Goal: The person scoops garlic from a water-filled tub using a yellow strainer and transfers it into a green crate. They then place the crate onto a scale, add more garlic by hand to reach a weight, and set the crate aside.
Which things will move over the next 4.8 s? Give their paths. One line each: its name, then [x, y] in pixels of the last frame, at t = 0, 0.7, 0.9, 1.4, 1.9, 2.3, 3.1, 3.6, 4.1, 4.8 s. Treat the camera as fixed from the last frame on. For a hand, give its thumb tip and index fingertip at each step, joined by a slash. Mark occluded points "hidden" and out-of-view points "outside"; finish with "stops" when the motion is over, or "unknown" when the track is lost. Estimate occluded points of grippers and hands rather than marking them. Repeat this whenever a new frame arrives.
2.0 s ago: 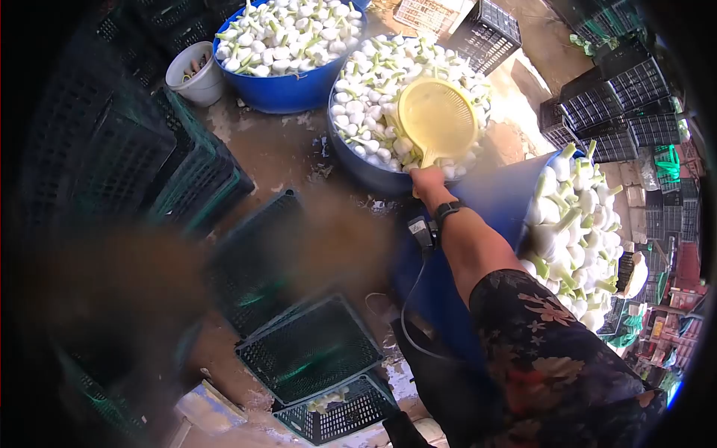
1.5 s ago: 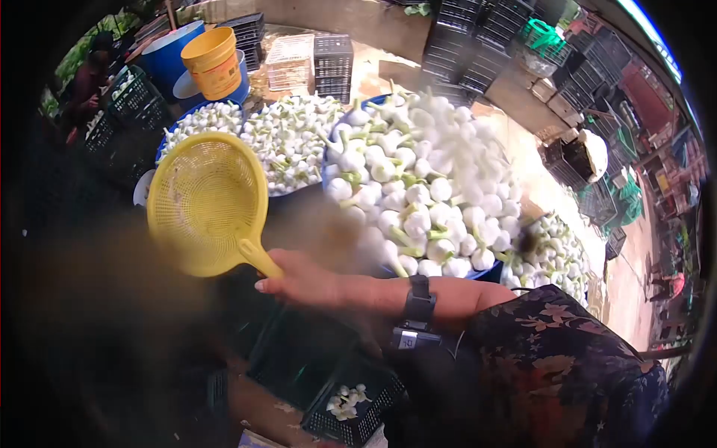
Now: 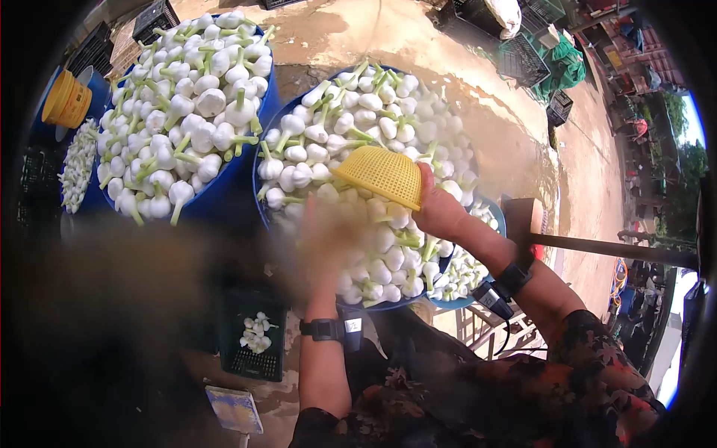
yellow plastic strainer: [381, 177] [375, 162] [369, 164] [385, 158] [369, 183] [232, 339] [398, 185] [380, 163] [375, 164] [189, 248]
scoop of garlic bulbs: hidden [367, 190] [363, 184] [377, 178] [378, 154] [264, 319] [256, 329] stops
scoop of garlic bulbs: hidden hidden hidden hidden hidden hidden hidden [371, 182] [358, 187] [197, 266]
left hand: [343, 225]/[308, 200] [346, 217]/[298, 203] [351, 205]/[311, 196] [385, 203]/[352, 180] [355, 274]/[307, 255] [262, 366]/[240, 363] [329, 267]/[298, 250] [378, 205]/[343, 182] [370, 202]/[328, 182] [190, 310]/[155, 300]
right hand: [418, 203]/[426, 161] [402, 188]/[398, 161] [387, 190]/[387, 177] [407, 193]/[406, 190] [399, 240]/[396, 250] [263, 339]/[242, 317] [427, 208]/[440, 188] [408, 188]/[405, 179] [396, 198]/[395, 197] [230, 290]/[236, 287]

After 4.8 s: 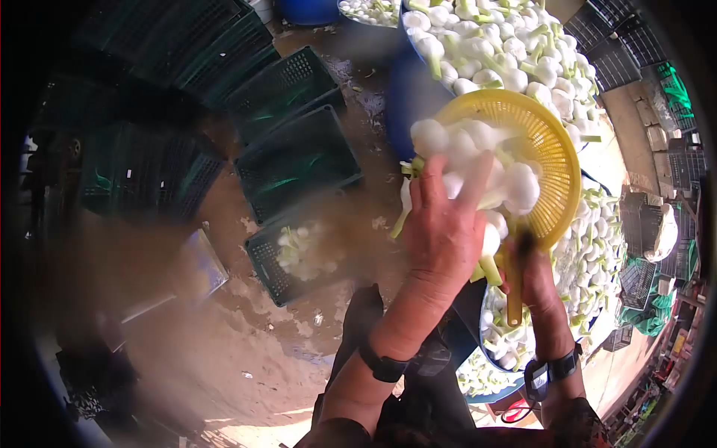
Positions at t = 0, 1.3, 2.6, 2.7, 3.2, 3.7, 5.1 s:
yellow plastic strainer: [513, 168] [578, 268] [599, 284] [584, 267] [306, 137] [592, 210] [565, 278]
scoop of garlic bulbs: [470, 179] hidden [335, 180] [335, 180] hidden hidden hidden
scoop of garlic bulbs: hidden [560, 263] [595, 279] [581, 261] [274, 172] hidden hidden
left hand: [467, 210]/[481, 157] [530, 258]/[532, 224] [605, 308]/[611, 282] [594, 299]/[600, 268] [272, 196]/[255, 177] [385, 308]/[383, 297] [561, 273]/[546, 237]
right hand: [509, 243]/[498, 242] [572, 299]/[573, 301] [587, 322]/[573, 325] [574, 315]/[558, 318] [349, 163]/[362, 126] [575, 264]/[570, 270] [557, 302]/[551, 305]

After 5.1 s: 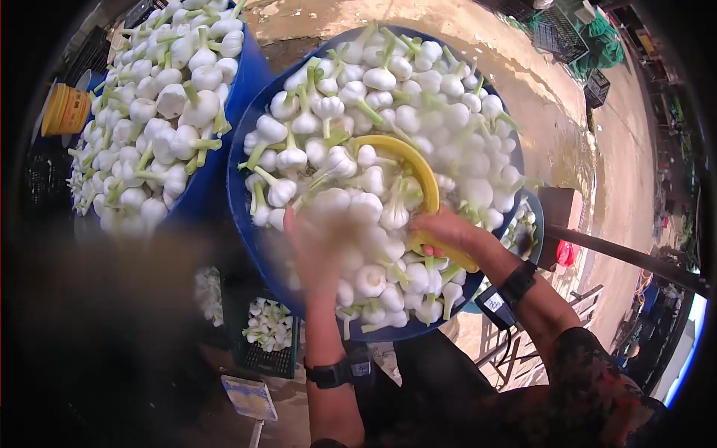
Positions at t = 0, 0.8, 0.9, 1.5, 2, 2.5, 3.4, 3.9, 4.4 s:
yellow plastic strainer: [398, 185] [266, 250] [194, 291] [138, 299] [378, 211] [369, 171] [411, 176] [346, 238] [235, 349]
scoop of garlic bulbs: [367, 204] [189, 325] [154, 354] [168, 351] hidden hidden hidden hidden hidden
scoop of garlic bulbs: hidden hidden hidden hidden hidden hidden [390, 205] [301, 267] [237, 372]
left hand: [343, 227]/[298, 207] [224, 356]/[158, 338] [181, 372]/[134, 361] [236, 378]/[227, 376] [274, 356]/[256, 340] [324, 209]/[271, 201] [400, 210]/[349, 183] [332, 339]/[248, 306] [265, 385]/[243, 381]
right hand: [415, 221]/[414, 228] [319, 325]/[330, 330] [242, 350]/[258, 350] [163, 313]/[159, 302] [408, 285]/[429, 269] [393, 211]/[400, 207] [432, 228]/[425, 226] [390, 304]/[381, 302] [263, 348]/[244, 334]

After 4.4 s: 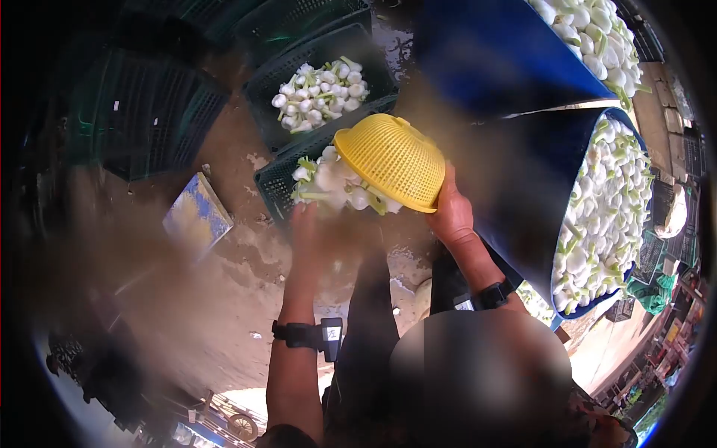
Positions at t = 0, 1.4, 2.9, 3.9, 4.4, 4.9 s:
yellow plastic strainer: [392, 161] [595, 210] [525, 183] [507, 413] [513, 375] [511, 354]
scoop of garlic bulbs: hidden [622, 213] [331, 211] hidden hidden hidden
left hand: [340, 232]/[319, 200] [595, 220]/[604, 178] [314, 301]/[304, 284] [426, 293]/[438, 278] [476, 332]/[482, 322] [526, 312]/[531, 307]
right hand: [437, 198]/[451, 165] [604, 242]/[599, 241] [517, 252]/[502, 248] [495, 419]/[492, 422] [503, 380]/[501, 384] [506, 364]/[502, 367]

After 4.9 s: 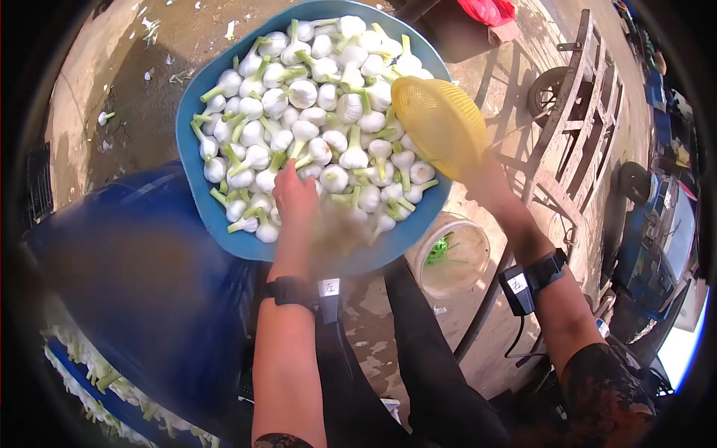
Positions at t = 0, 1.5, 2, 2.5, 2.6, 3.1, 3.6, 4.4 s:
yellow plastic strainer: [440, 125] [397, 125] [381, 114] [381, 115] [381, 115] [382, 117] [340, 132] [286, 411]
scoop of garlic bulbs: hidden hidden [335, 153] [324, 152] [325, 155] [352, 137] [347, 171] [294, 422]
left hand: [310, 177]/[294, 163] [258, 220]/[245, 213] [267, 163]/[275, 170] [272, 143]/[285, 139] [270, 143]/[285, 139] [316, 154]/[307, 141] [308, 197]/[300, 178] [306, 444]/[299, 432]
right hand: [460, 160]/[472, 154] [433, 176]/[453, 149] [383, 149]/[394, 143] [349, 152]/[344, 153] [348, 151]/[346, 151] [375, 159]/[372, 148] [390, 170]/[381, 173] [313, 422]/[313, 416]

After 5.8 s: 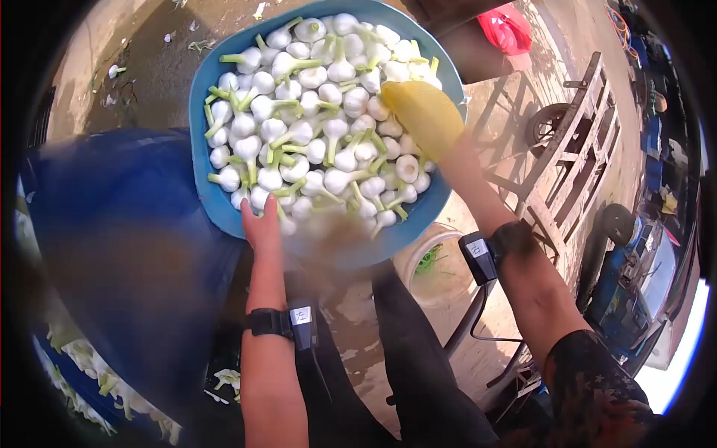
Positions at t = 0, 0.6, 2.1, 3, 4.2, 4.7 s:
yellow plastic strainer: [426, 119] [359, 146] [314, 346] [214, 399] [228, 402] [431, 169]
scoop of garlic bulbs: hidden [325, 173] [345, 328] [246, 377] [246, 377] hidden
left hand: [271, 198]/[246, 201] [273, 147]/[293, 149] [288, 421]/[276, 403] [304, 406]/[297, 402] [309, 416]/[307, 410] [311, 328]/[293, 310]
right hand: [448, 154]/[467, 130] [363, 172]/[362, 177] [371, 388]/[369, 374] [234, 401]/[212, 395] [251, 406]/[228, 396] [452, 212]/[470, 181]

